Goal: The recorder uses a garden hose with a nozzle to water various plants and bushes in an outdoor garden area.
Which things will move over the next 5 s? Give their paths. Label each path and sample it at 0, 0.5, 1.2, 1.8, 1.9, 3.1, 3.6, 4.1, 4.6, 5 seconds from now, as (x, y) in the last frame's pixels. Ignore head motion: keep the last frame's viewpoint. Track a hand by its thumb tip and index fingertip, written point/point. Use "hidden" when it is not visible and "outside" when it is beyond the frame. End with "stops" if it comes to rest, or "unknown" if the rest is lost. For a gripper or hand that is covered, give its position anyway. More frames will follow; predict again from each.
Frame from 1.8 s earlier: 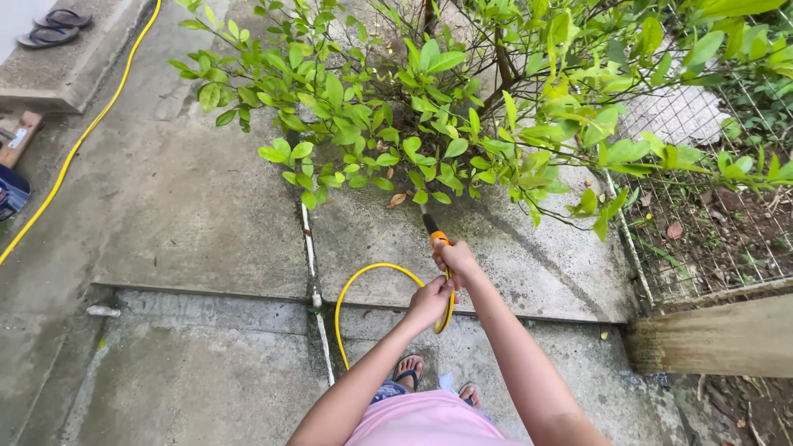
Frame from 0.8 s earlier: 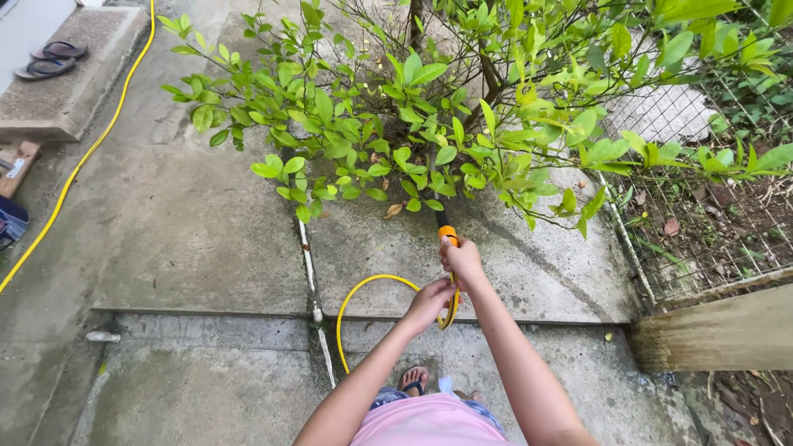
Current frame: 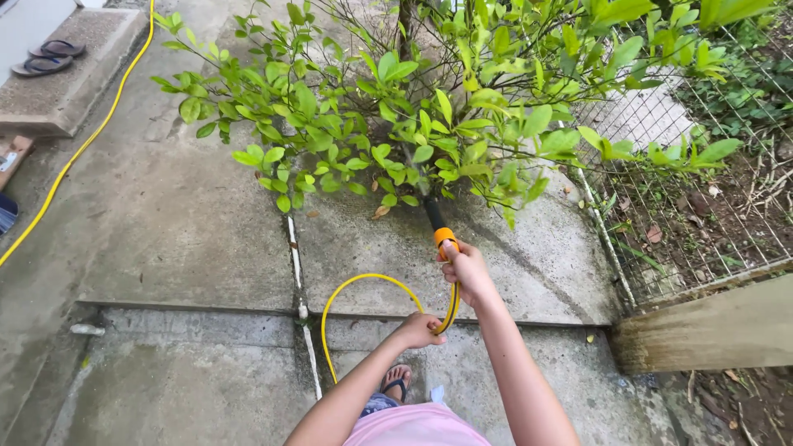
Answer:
yellow garden hose with orange and black nozzle: (445, 238) (482, 270) (407, 258) (407, 242) (397, 241) (438, 242) (414, 242) (433, 241) (451, 248) (451, 256)
left hand: (447, 343)/(440, 331) (457, 367)/(451, 359) (430, 360)/(422, 352) (418, 348)/(414, 342) (420, 346)/(412, 340) (425, 349)/(420, 343) (423, 347)/(419, 339) (426, 350)/(422, 342) (430, 354)/(427, 346) (430, 361)/(425, 351)
right hand: (446, 241)/(440, 245) (483, 280)/(476, 283) (403, 274)/(398, 270) (400, 254)/(397, 250) (392, 253)/(388, 248) (431, 248)/(428, 249) (407, 254)/(406, 246) (426, 251)/(424, 250) (445, 251)/(442, 255) (447, 260)/(444, 264)

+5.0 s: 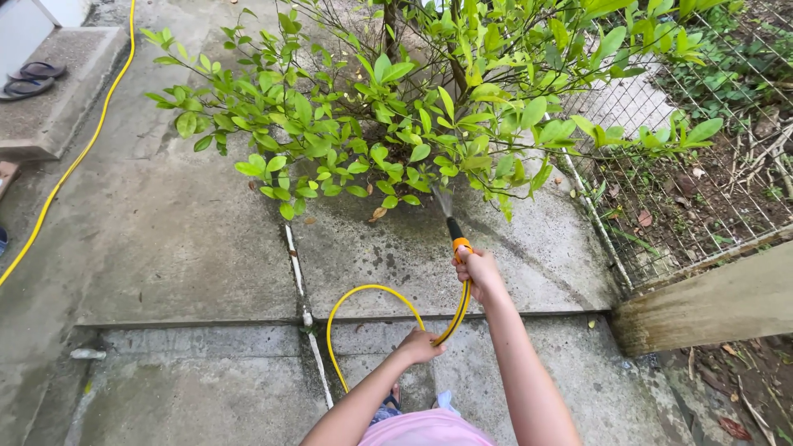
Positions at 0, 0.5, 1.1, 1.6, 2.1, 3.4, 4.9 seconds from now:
yellow garden hose with orange and black nozzle: (461, 245) (459, 241) (469, 221) (444, 273) (448, 292) (454, 286) (452, 283)
left hand: (448, 349)/(442, 340) (447, 344)/(440, 336) (450, 326)/(445, 320) (429, 214)/(424, 237) (449, 234)/(446, 244) (441, 228)/(455, 237) (440, 228)/(446, 236)
right hand: (459, 247)/(456, 252) (457, 245)/(453, 248) (465, 226)/(461, 224) (445, 271)/(443, 274) (454, 276)/(447, 287) (460, 273)/(448, 283) (458, 272)/(448, 280)

